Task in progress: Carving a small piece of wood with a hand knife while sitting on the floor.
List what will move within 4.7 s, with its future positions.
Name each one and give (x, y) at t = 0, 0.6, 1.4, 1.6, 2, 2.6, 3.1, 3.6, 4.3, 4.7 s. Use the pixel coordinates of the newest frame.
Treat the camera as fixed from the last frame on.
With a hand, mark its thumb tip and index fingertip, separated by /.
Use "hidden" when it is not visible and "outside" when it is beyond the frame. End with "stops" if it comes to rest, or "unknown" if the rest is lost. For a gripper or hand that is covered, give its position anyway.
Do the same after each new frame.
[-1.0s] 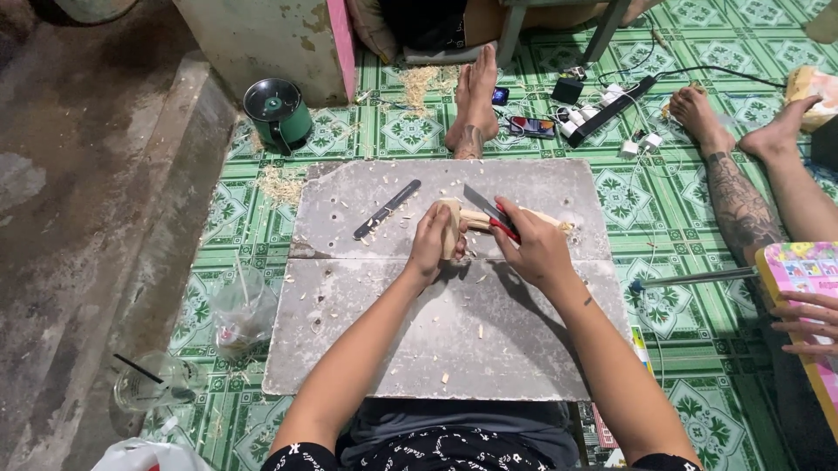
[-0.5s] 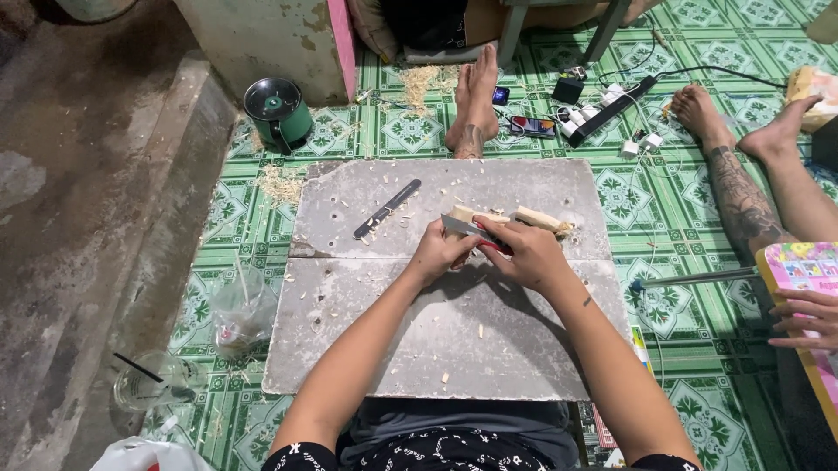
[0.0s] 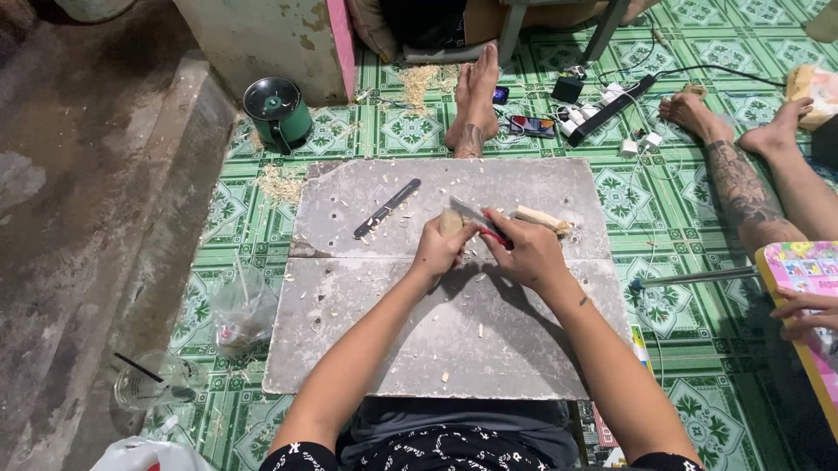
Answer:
left hand: (479, 222)/(465, 233) (481, 231)/(469, 229) (487, 223)/(466, 230) (481, 218)/(462, 227) (476, 227)/(466, 221) (485, 238)/(474, 225) (489, 231)/(471, 227) (487, 224)/(466, 227) (483, 234)/(470, 219) (482, 224)/(465, 221)

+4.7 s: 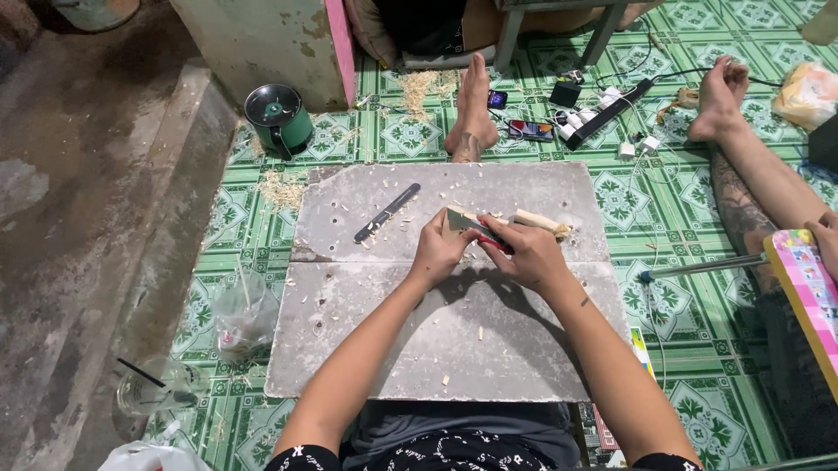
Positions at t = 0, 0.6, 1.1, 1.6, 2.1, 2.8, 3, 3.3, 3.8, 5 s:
left hand: (481, 228)/(464, 225) (475, 243)/(463, 211) (475, 245)/(467, 216) (479, 246)/(469, 215) (487, 248)/(476, 220) (486, 239)/(472, 220) (489, 244)/(477, 220) (489, 242)/(470, 220) (486, 242)/(464, 223) (479, 238)/(463, 226)

